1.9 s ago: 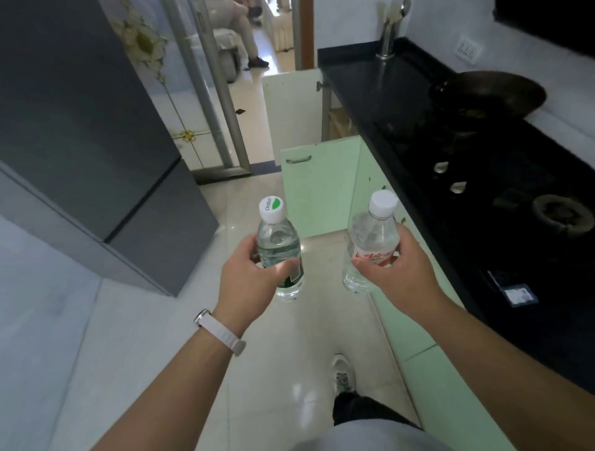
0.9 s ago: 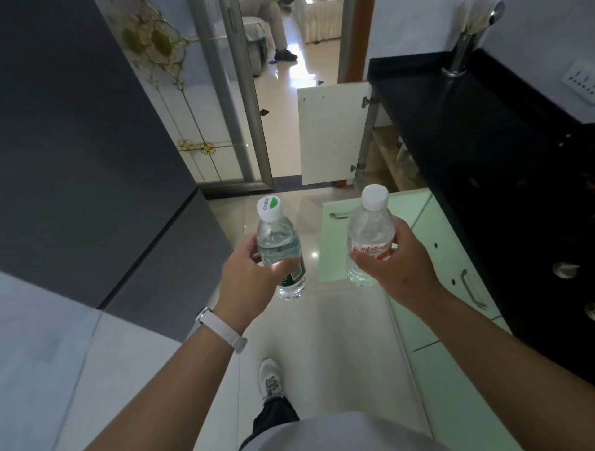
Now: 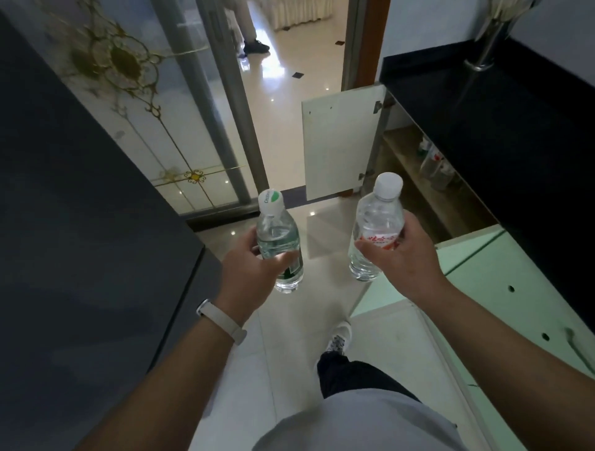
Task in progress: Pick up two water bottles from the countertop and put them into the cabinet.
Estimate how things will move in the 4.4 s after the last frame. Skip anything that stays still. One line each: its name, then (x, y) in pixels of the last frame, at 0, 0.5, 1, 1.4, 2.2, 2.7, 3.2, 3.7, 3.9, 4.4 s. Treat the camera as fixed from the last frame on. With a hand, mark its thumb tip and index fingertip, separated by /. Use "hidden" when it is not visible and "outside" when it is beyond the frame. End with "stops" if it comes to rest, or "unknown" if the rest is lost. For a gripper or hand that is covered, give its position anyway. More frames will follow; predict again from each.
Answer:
water bottle with dark green label: (279, 243) (326, 129) (353, 104) (335, 79) (378, 97) (399, 112) (408, 160) (421, 186) (431, 185) (455, 189)
water bottle with red label: (377, 228) (393, 140) (416, 121) (386, 101) (402, 116) (424, 141) (423, 182) (432, 206) (445, 206) (471, 211)
left hand: (296, 254)/(281, 227) (335, 149)/(320, 135) (355, 127)/(353, 117) (337, 102)/(342, 91) (376, 119)/(385, 108) (392, 137)/(403, 124) (399, 179)/(409, 167) (419, 198)/(427, 189) (431, 194)/(439, 186) (460, 196)/(467, 186)
right hand: (355, 243)/(378, 216) (374, 160)/(392, 143) (399, 135)/(422, 130) (376, 112)/(398, 115) (392, 132)/(408, 130) (412, 149)/(435, 158) (415, 186)/(433, 192) (426, 206)/(442, 211) (438, 204)/(456, 210) (465, 206)/(484, 213)

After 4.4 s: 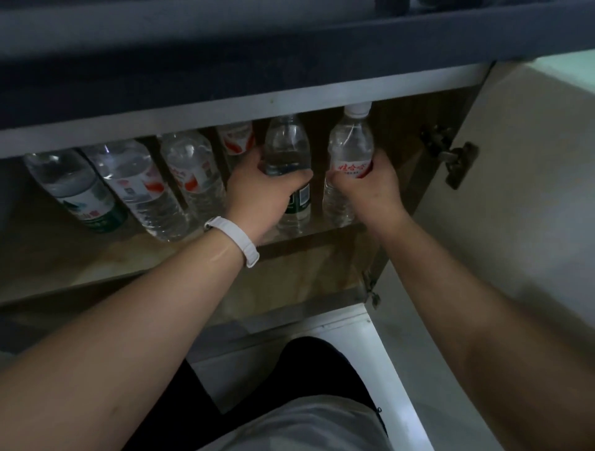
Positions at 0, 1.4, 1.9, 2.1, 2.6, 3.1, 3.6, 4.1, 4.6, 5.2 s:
water bottle with dark green label: (288, 169) (306, 159) (313, 150) (314, 154) (323, 150) stops
water bottle with red label: (349, 164) (357, 151) (356, 143) stops
water bottle with red label: (195, 175) (195, 175) (195, 175) (195, 175) (195, 175) (195, 176) (198, 176) (216, 166) (222, 160) (224, 162)
water bottle with red label: (237, 144) (237, 144) (237, 144) (237, 144) (237, 144) (237, 144) (251, 150) (264, 158) (268, 154) (271, 153)
left hand: (311, 168)/(287, 147) (324, 186)/(294, 164) (336, 180)/(301, 157) (319, 196)/(301, 170) (230, 229)/(211, 211) (222, 209)/(197, 189) (224, 212)/(189, 193) (243, 203)/(204, 189) (250, 196)/(205, 182) (251, 193)/(207, 179)
right hand: (328, 172)/(351, 148) (338, 182)/(356, 169) (340, 177)/(355, 165) (340, 182)/(362, 164) (264, 199)/(280, 172) (219, 177)/(249, 151) (240, 190)/(265, 165) (252, 205)/(280, 173) (255, 195)/(284, 168) (258, 191)/(285, 165)

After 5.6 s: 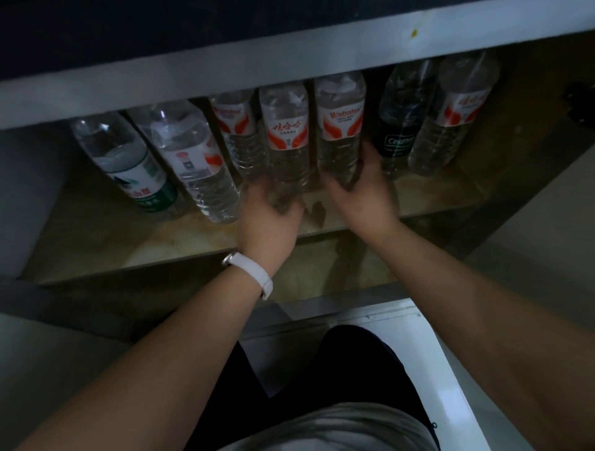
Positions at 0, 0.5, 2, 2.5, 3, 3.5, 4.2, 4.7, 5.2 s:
water bottle with green and white label: (128, 167) (128, 167) (86, 175) (41, 176) (39, 179) (33, 182) stops
water bottle with red label: (192, 161) (195, 155) (155, 169) (102, 158) (90, 159) (89, 166) stops
water bottle with red label: (240, 130) (240, 130) (240, 130) (240, 130) (240, 130) (236, 130) (244, 135) (232, 144) (226, 149)
water bottle with red label: hidden (148, 140) (148, 140) (148, 140) (148, 140) (161, 148) (173, 150) (163, 159) (162, 161)
left hand: (301, 193)/(280, 175) (235, 193)/(194, 177) (131, 204)/(98, 190) (94, 201)/(58, 187) (90, 211)/(56, 192) (193, 188)/(160, 162) (199, 155)/(175, 139) (185, 170)/(159, 146) (166, 173)/(147, 143)
right hand: (319, 173)/(357, 137) (265, 203)/(278, 166) (156, 219)/(177, 177) (108, 203)/(140, 173) (103, 201)/(137, 170) (200, 182)/(240, 140) (217, 138)/(261, 118) (205, 162)/(243, 134) (203, 187)/(236, 150)

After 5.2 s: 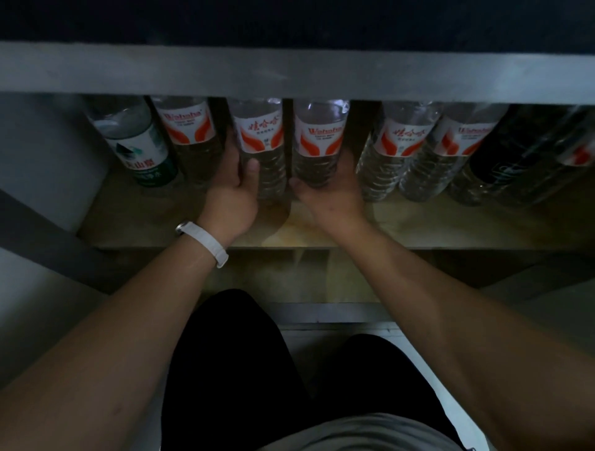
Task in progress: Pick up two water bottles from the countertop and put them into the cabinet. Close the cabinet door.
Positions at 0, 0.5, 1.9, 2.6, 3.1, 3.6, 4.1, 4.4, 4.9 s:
water bottle with green and white label: (133, 144) (133, 144) (123, 134) (119, 132) (121, 133) (117, 140) hidden hidden hidden
water bottle with red label: (259, 144) (252, 134) (258, 132) (258, 132) (258, 132) (258, 132) hidden hidden hidden
left hand: (255, 156)/(239, 120) (283, 160)/(238, 130) (171, 168)/(121, 148) (158, 167)/(128, 142) (154, 171)/(124, 143) (185, 222)/(154, 182) (285, 315)/(264, 253) unknown
right hand: (287, 178)/(325, 144) (297, 176)/(328, 151) (182, 210)/(207, 156) (181, 171)/(216, 147) (179, 178)/(220, 155) (202, 223)/(219, 180) (363, 304)/(366, 260) unknown

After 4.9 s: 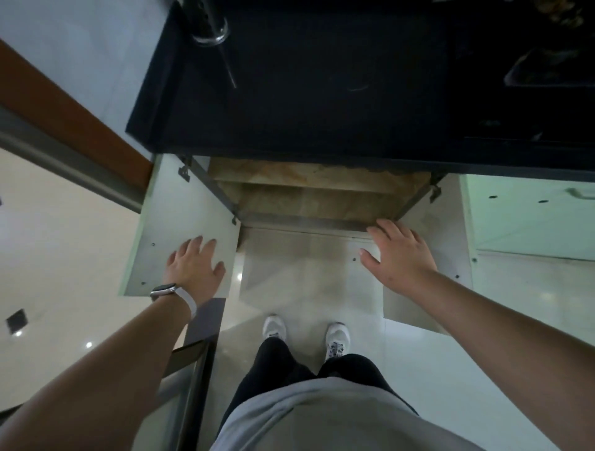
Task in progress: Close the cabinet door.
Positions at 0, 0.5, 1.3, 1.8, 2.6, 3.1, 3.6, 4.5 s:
pale green left-hinged cabinet door: (181, 228) (179, 230) (209, 217) (237, 197) (243, 188) (234, 177) (237, 153) (233, 147)
pale green right-hinged cabinet door: (432, 246) (432, 246) (432, 246) (432, 246) (395, 247) (374, 219) (359, 186) (359, 156)
left hand: (221, 261)/(211, 238) (159, 281)/(147, 256) (238, 266)/(223, 241) (274, 226)/(263, 203) (269, 211)/(266, 193) (265, 206)/(261, 178) (282, 166)/(286, 131) (304, 130)/(310, 107)
right hand: (361, 248)/(370, 229) (306, 257)/(318, 237) (313, 262)/(330, 246) (426, 257)/(445, 239) (392, 250)/(404, 227) (350, 213)/(370, 176) (344, 178)/(356, 136) (361, 140)/(372, 122)

